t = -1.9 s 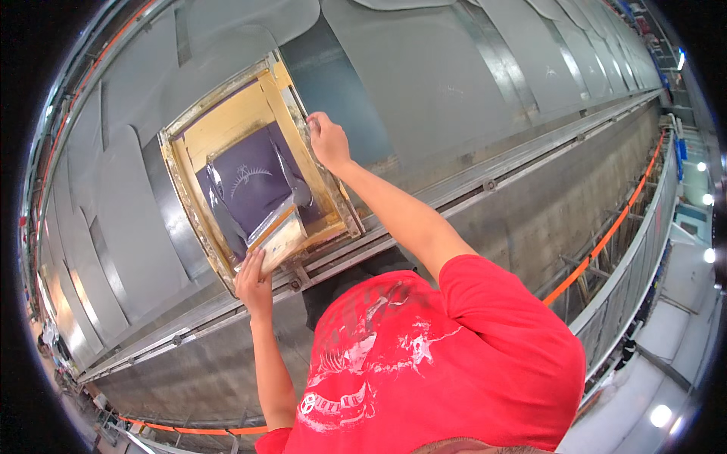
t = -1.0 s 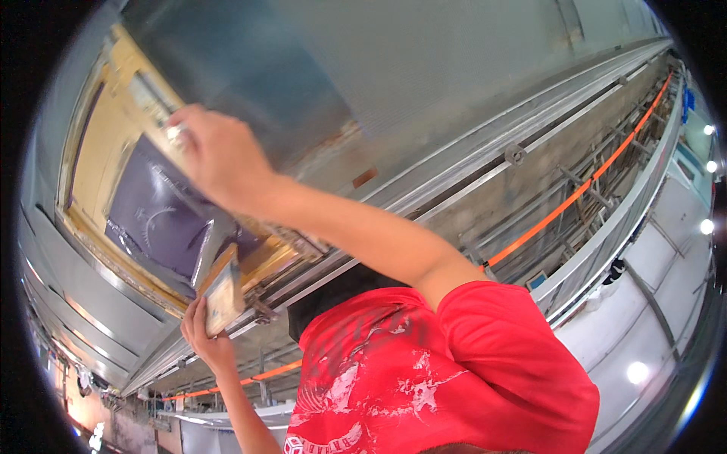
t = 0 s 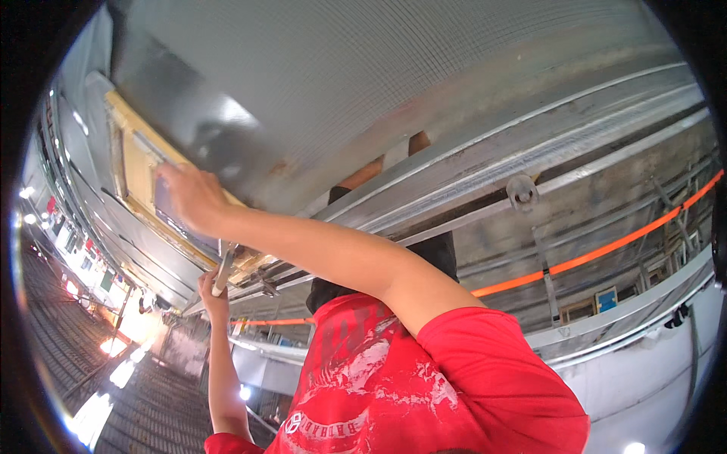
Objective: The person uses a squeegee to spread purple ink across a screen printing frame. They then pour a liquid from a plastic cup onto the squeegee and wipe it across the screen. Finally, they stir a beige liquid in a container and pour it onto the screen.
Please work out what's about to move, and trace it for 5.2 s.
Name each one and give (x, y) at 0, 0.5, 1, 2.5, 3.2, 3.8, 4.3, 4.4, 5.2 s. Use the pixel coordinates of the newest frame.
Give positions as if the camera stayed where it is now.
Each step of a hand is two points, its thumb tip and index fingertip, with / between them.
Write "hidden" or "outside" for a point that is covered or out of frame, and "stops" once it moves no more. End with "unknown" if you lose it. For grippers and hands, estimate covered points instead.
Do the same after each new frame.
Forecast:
screen printing frame with purple stencil: (165, 199) (183, 225) (160, 238) (211, 105) stops
wooden squeegee: (224, 270) (255, 239) (271, 224) (288, 49) (333, 110) (352, 127) (275, 26) (261, 11) (241, 15)
left hand: (222, 289)/(216, 270) (251, 263)/(238, 250) (274, 254)/(251, 241) (258, 109)/(249, 79) (308, 153)/(290, 119) (319, 164)/(312, 135) (191, 52)/(184, 42) (223, 59)/(211, 48) (230, 68)/(211, 47)
right hand: (172, 187)/(165, 178) (193, 142)/(192, 137) (115, 92)/(123, 79) outside (417, 90)/(365, 58) (437, 104)/(396, 77) outside outside outside

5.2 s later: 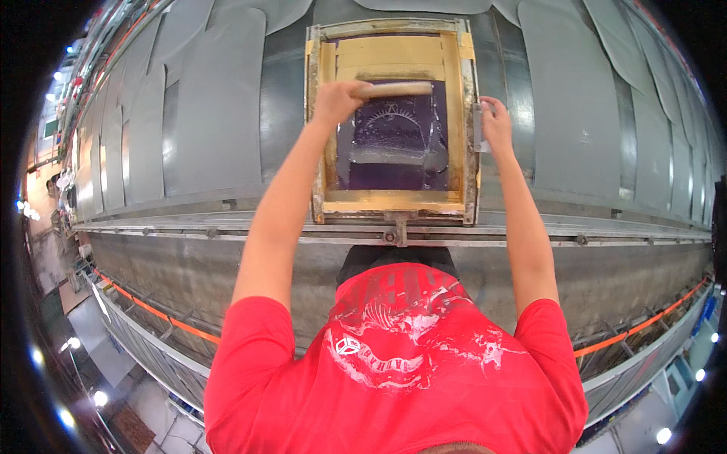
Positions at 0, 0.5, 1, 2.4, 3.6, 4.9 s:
screen printing frame with purple stencil: (392, 117) (355, 119) (362, 109) (358, 106) (358, 106) (349, 99)
wooden squeegee: (392, 90) (374, 182) (365, 178) (363, 143) (372, 83) (357, 181)
left hand: (365, 102)/(368, 86) (342, 198)/(350, 175) (332, 197)/(342, 178) (329, 154)/(339, 136) (339, 93)/(348, 75) (322, 201)/(332, 176)
right hand: (483, 103)/(482, 99) (470, 87)/(466, 85) (469, 90)/(465, 88) (404, 158)/(396, 134) (411, 95)/(408, 78) (467, 83)/(465, 82)

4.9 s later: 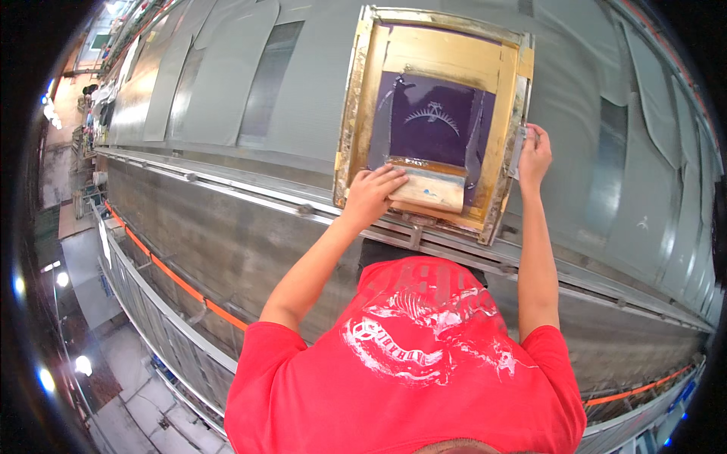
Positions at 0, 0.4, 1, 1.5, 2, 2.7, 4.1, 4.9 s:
screen printing frame with purple stencil: (435, 117) (438, 115) (437, 116) (437, 116) (437, 116) (437, 116) (430, 109) (425, 104)
wooden squeegee: (426, 187) (424, 183) (434, 129) (436, 144) (449, 96) (452, 89) (419, 157) (400, 179)
left hand: (390, 197)/(406, 177) (389, 196)/(404, 175) (396, 134)/(414, 120) (402, 142)/(416, 130) (420, 97)/(428, 85) (417, 88)/(430, 75) (379, 165)/(398, 144) (361, 187)/(379, 169)
right hand: (531, 130)/(528, 128) (533, 133)/(530, 131) (511, 123)/(519, 111) (466, 170)/(466, 144) (481, 122)/(482, 103) (484, 113)/(484, 95) (540, 111)/(538, 110) (533, 123)/(531, 120)

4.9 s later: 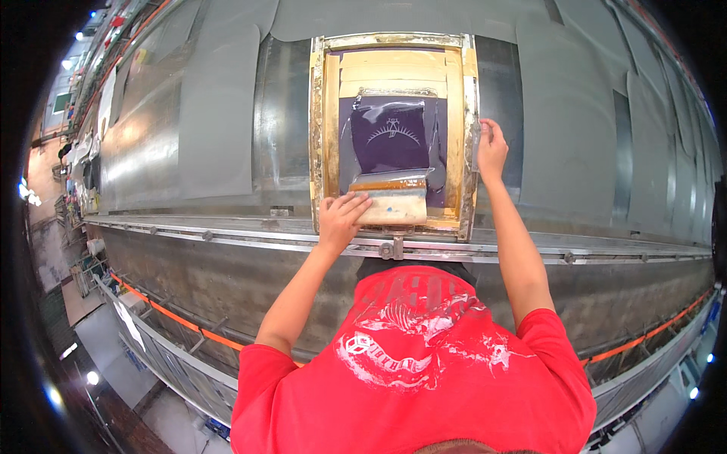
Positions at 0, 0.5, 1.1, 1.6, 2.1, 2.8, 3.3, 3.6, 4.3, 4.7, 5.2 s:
screen printing frame with purple stencil: (393, 134) (392, 133) (392, 133) (392, 133) (392, 133) (392, 133) (392, 133) (390, 130) (365, 152) stops
wooden squeegee: (389, 203) (395, 126) (392, 172) (400, 123) (395, 140) (392, 184) (388, 105) (387, 178) (366, 213) (360, 233) (371, 135)
left hand: (359, 217)/(370, 200) (363, 134)/(375, 119) (358, 176)/(372, 161) (367, 128)/(378, 113) (361, 143)/(374, 129) (363, 187)/(372, 174) (360, 118)/(368, 100) (358, 195)/(371, 175) (341, 229)/(349, 213) (335, 244)/(343, 229) (339, 146)/(349, 130)
right hand: (484, 126)/(483, 123) (434, 123)/(442, 105) (425, 185)/(421, 163) (433, 137)/(428, 118) (430, 154)/(427, 134) (423, 203)/(421, 180) (477, 121)/(478, 117) (490, 112)/(490, 108) (455, 150)/(453, 145) (453, 146)/(452, 140) (413, 148)/(420, 129)

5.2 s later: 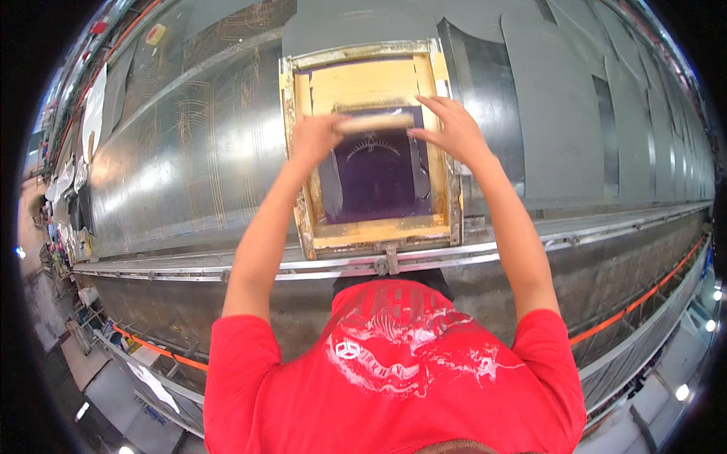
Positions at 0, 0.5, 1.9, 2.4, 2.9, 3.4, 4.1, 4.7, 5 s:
screen printing frame with purple stencil: (370, 145) (370, 145) (370, 145) (370, 145) (370, 145) (372, 141) (360, 144) (242, 205) (225, 192)
wooden squeegee: (373, 123) (377, 184) (378, 99) (374, 174) (369, 124) (374, 176) (297, 184) (211, 260) (224, 281)
left hand: (341, 140)/(348, 122) (347, 195)/(357, 176) (347, 110)/(352, 95) (345, 183)/(354, 167) (341, 139)/(345, 123) (346, 195)/(357, 176) (285, 200)/(291, 196) (204, 285)/(208, 265) (222, 312)/(217, 300)
right hand: (423, 126)/(426, 107) (412, 196)/(406, 175) (408, 109)/(406, 95) (408, 186)/(406, 168) (459, 133)/(468, 124) (461, 121)/(462, 116) (474, 109)/(469, 103) (425, 111)/(418, 90) (338, 99)/(331, 91)

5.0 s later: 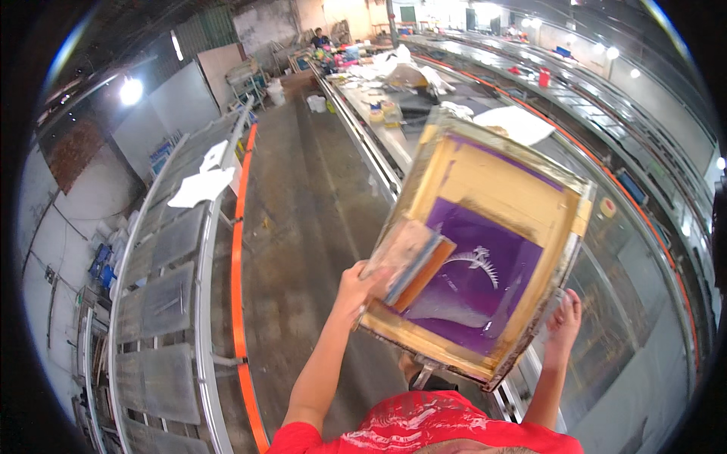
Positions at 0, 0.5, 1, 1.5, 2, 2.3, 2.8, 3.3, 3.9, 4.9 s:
screen printing frame with purple stencil: (475, 250) (314, 238) (280, 190) (289, 153) (276, 132) (278, 124) (280, 110) (278, 99) (281, 91) (278, 86)
wooden squeegee: (409, 266) (281, 280) (253, 219) (264, 172) (257, 148) (258, 135) (263, 117) (263, 103) (266, 94) (266, 88)
left hand: (384, 267)/(380, 261) (270, 289)/(269, 291) (243, 224)/(246, 229) (255, 175)/(254, 181) (251, 149)/(251, 154) (251, 135)/(252, 140) (259, 115)/(258, 121) (260, 102)/(260, 108) (263, 92)/(262, 99) (264, 86)/(263, 92)
right hand: (566, 294)/(566, 288) (370, 203)/(368, 203) (313, 158)/(314, 155) (316, 129)/(318, 126) (296, 109)/(297, 108) (296, 104)/(298, 103) (299, 93)/(300, 92) (294, 82)/(294, 82) (297, 79)/(298, 79) (291, 75)/(292, 75)

